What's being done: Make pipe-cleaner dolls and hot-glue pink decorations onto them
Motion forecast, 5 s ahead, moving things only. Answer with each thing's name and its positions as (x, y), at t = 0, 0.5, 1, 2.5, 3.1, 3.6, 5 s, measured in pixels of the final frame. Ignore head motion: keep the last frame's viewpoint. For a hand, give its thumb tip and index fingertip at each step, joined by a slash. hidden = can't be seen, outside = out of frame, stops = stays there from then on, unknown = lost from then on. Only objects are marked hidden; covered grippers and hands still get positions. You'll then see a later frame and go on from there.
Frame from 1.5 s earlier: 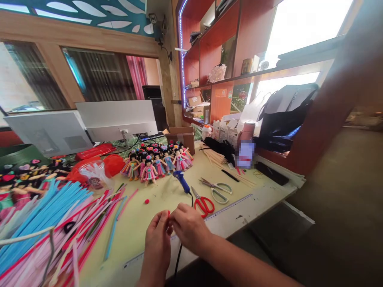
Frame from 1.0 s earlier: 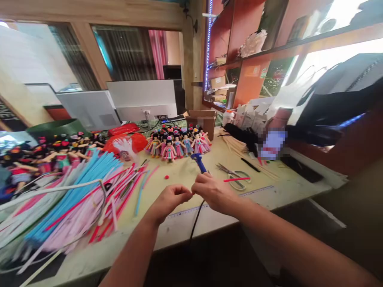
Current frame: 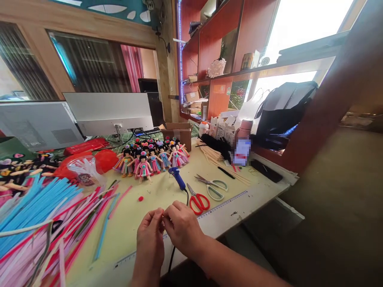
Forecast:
red pipe cleaner: (163, 214) (169, 217) (203, 192) (161, 211) (201, 195) (164, 214) (159, 209)
left hand: (165, 209)/(160, 216) (164, 212)/(166, 220) (171, 221)/(166, 228) (161, 208)/(161, 213) (169, 217)/(164, 223) (165, 211)/(160, 220) (160, 209)/(157, 214)
right hand: (165, 215)/(166, 224) (172, 210)/(171, 219) (172, 216)/(169, 221) (168, 210)/(163, 215) (168, 212)/(165, 219) (168, 213)/(169, 218) (162, 210)/(162, 216)

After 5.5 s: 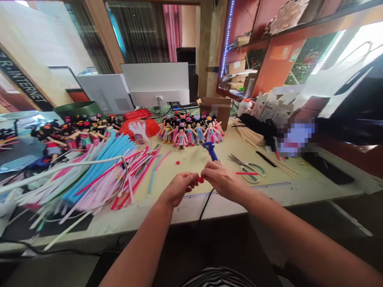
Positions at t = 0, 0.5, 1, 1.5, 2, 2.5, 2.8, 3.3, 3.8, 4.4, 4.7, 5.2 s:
red pipe cleaner: (238, 173) (237, 172) (200, 177) (201, 182) (199, 180) (200, 182) (199, 181) (199, 178) (197, 186) (199, 180) (201, 180) (201, 186)
left hand: (200, 175)/(199, 183) (203, 181)/(198, 184) (201, 175)/(198, 180) (201, 179)/(202, 186) (201, 179)/(198, 183) (201, 177)/(201, 186) (203, 180)/(199, 185) (200, 175)/(196, 180) (202, 185)/(198, 190) (201, 179)/(198, 184) (203, 177)/(199, 182) (202, 183)/(201, 188)
right hand: (204, 176)/(203, 182) (203, 177)/(201, 182) (203, 178)/(203, 182) (205, 180)/(205, 185) (202, 181)/(202, 183) (204, 180)/(203, 184) (203, 181)/(201, 184) (201, 179)/(200, 182) (200, 185)/(199, 190) (202, 182)/(201, 184) (203, 181)/(202, 185) (203, 184)/(202, 189)

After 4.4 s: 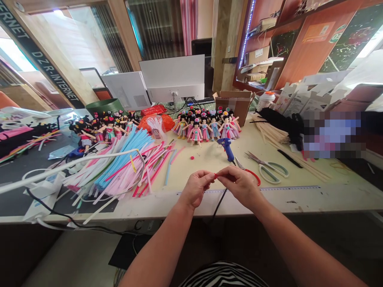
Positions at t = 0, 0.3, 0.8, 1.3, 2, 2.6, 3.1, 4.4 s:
red pipe cleaner: (215, 175) (217, 175) (217, 181) (219, 175) (226, 154) (225, 154) (229, 157) (231, 165)
pale green scissors: (267, 167) (267, 167) (267, 167) (267, 167) (263, 168) (276, 165) (225, 176) (220, 174)
left hand: (218, 175)/(214, 179) (219, 173)/(215, 178) (219, 179)/(216, 183) (217, 176)/(216, 178) (205, 152)/(203, 154) (204, 154)/(202, 157) (205, 154)/(204, 158) (207, 159)/(207, 161)
right hand: (218, 178)/(216, 180) (219, 176)/(218, 180) (219, 180)/(218, 184) (221, 176)/(219, 177) (267, 169)/(266, 164) (264, 169)/(258, 161) (220, 182)/(217, 177) (208, 170)/(211, 173)

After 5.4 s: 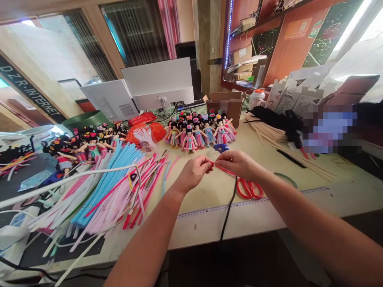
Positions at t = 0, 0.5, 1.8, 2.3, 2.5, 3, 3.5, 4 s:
red pipe cleaner: (226, 171) (209, 164) (221, 169) (207, 175) (208, 183) stops
small red pipe-cleaner coil: (212, 164) (206, 164) (196, 157) (187, 153) (189, 154) stops
left hand: (211, 164)/(212, 169) (206, 166)/(206, 171) (197, 157)/(195, 159) (188, 152)/(186, 155) (190, 153)/(188, 156) stops
right hand: (216, 163)/(216, 168) (209, 165)/(211, 167) (227, 171)/(228, 175) (205, 168)/(209, 170) (215, 166)/(223, 171) (216, 153)/(218, 157) (209, 153)/(211, 162) (208, 154)/(211, 163)

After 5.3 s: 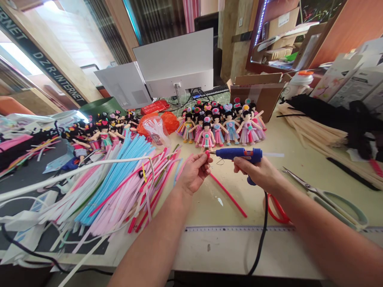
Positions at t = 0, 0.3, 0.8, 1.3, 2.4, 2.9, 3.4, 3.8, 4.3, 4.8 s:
small red pipe-cleaner coil: (208, 154) (208, 154) (208, 154) (207, 154) (212, 156) (220, 161) (213, 164) (210, 157) (207, 155) (216, 158)
left hand: (210, 153)/(206, 157) (209, 153)/(207, 157) (210, 153)/(206, 157) (210, 153)/(206, 157) (215, 156)/(211, 159) (223, 161)/(220, 165) (219, 159)/(214, 163) (212, 156)/(210, 162) (209, 155)/(206, 159) (218, 161)/(213, 161)
right hand: (232, 158)/(236, 171) (232, 158)/(237, 172) (232, 158)/(238, 172) (232, 159)/(238, 172) (264, 153)/(256, 148) (223, 159)/(225, 164) (255, 123)/(259, 130) (269, 58)/(271, 66) (255, 94)/(254, 97) (276, 197)/(273, 187)

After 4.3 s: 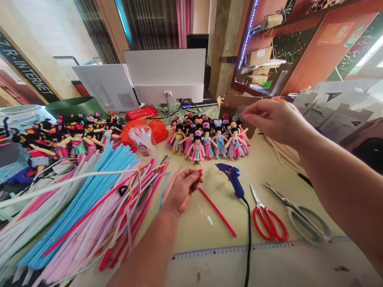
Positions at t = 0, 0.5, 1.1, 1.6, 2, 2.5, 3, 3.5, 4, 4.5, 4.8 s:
small red pipe-cleaner coil: (200, 172) (210, 177) (208, 180) (206, 182) (211, 188) (211, 189) (211, 189) (211, 187) (211, 184) stops
red-handled scissors: (266, 218) (266, 218) (288, 218) (234, 204) (237, 212) (239, 212) (236, 208) (234, 208) (230, 207) stops
left hand: (203, 173)/(199, 176) (212, 181)/(207, 179) (210, 181)/(205, 182) (208, 182)/(203, 186) (212, 190)/(208, 191) (213, 191)/(208, 192) (212, 188)/(207, 190) (212, 186)/(206, 188) (211, 184)/(206, 187) stops
right hand: (246, 118)/(245, 119) (263, 215)/(260, 203) (275, 195)/(248, 180) (218, 189)/(216, 200) (219, 190)/(223, 208) (216, 193)/(224, 207) (215, 191)/(222, 204) (213, 190)/(222, 201) (212, 189)/(219, 200) stops

